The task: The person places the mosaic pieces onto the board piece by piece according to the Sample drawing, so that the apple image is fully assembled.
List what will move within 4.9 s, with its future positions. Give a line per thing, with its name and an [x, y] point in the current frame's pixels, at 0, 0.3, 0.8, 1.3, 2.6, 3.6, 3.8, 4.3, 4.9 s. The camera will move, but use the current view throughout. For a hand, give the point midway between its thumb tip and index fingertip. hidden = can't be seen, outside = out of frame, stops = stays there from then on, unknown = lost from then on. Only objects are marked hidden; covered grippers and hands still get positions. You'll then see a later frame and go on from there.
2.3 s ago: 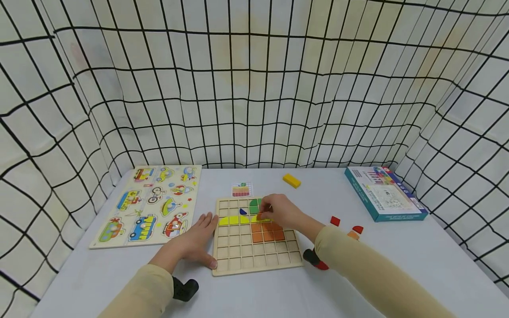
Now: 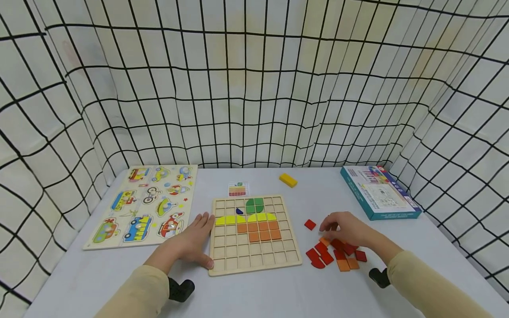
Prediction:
orange square tile: [324, 241] [324, 240] [323, 238] [313, 230] [243, 239] stops
right hand: [310, 233] [310, 240] [310, 238] [300, 229] [232, 237] [259, 229] [284, 220] [334, 226] [335, 234]

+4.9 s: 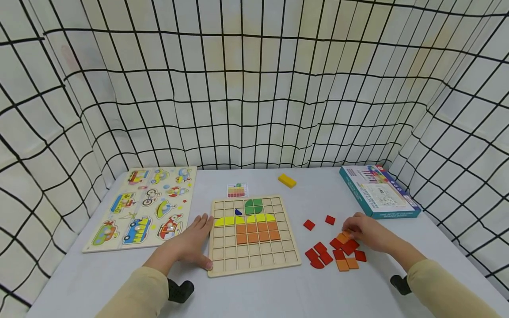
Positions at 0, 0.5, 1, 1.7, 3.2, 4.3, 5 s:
orange square tile: [348, 233] [347, 232] [298, 220] [232, 228] [230, 230] stops
orange square tile: [343, 238] [343, 238] [343, 238] [343, 238] [343, 238] [341, 238] [335, 230]
right hand: [335, 234] [335, 231] [288, 218] [223, 224] [226, 226] [327, 237] [323, 229]

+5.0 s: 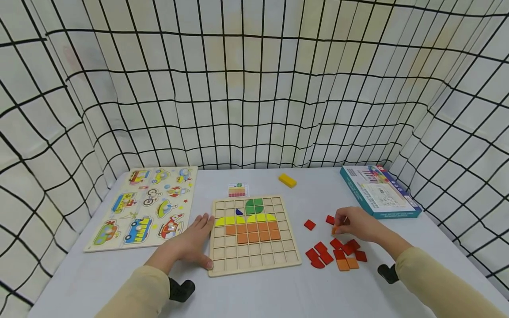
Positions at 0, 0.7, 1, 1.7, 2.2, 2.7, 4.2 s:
orange square tile: [336, 230] [265, 226] [240, 233] [231, 240] stops
right hand: [324, 229] [255, 224] [232, 229] [222, 236] [222, 238] [223, 243] [330, 265]

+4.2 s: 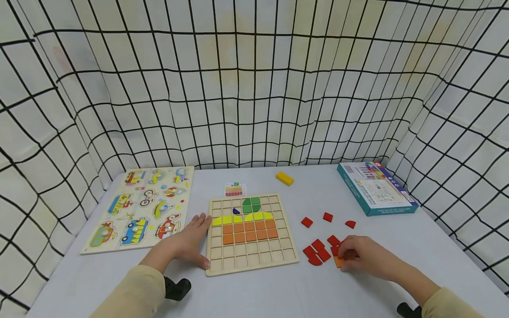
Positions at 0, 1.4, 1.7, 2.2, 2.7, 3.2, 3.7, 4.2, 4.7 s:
orange square tile: [339, 261] [251, 224] [225, 225] [216, 229] stops
right hand: [327, 262] [240, 227] [216, 224] [207, 225] [207, 227] [208, 228] [236, 225] [313, 237] [336, 261]

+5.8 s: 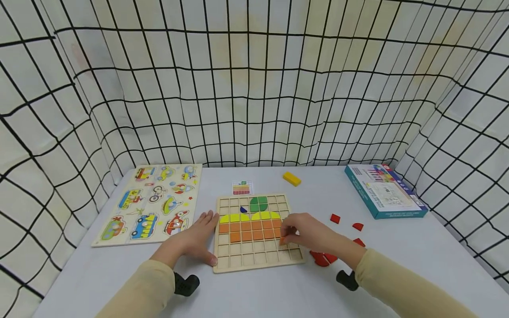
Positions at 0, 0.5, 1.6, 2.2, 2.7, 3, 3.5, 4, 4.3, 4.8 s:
orange square tile: [284, 240] [233, 233] [223, 238] stops
red square tile: [314, 223] [314, 223] [314, 223] [314, 223] [314, 223] [314, 224] [313, 222] [310, 222] [282, 225] [231, 245]
right hand: [273, 240] [223, 229] [215, 238] [232, 231] [292, 214] [303, 218] [301, 224] [298, 222] [273, 224] [222, 241]

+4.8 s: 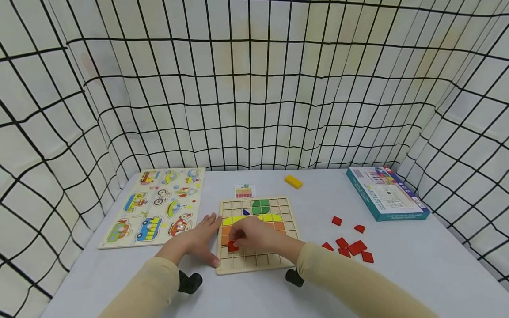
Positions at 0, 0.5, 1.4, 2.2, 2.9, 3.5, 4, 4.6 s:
red square tile: [336, 221] [336, 221] [336, 221] [336, 222] [332, 219] [279, 227] [239, 247] [237, 250]
right hand: [224, 243] [216, 247] [222, 245] [319, 217] [320, 220] [270, 226] [230, 244] [227, 247]

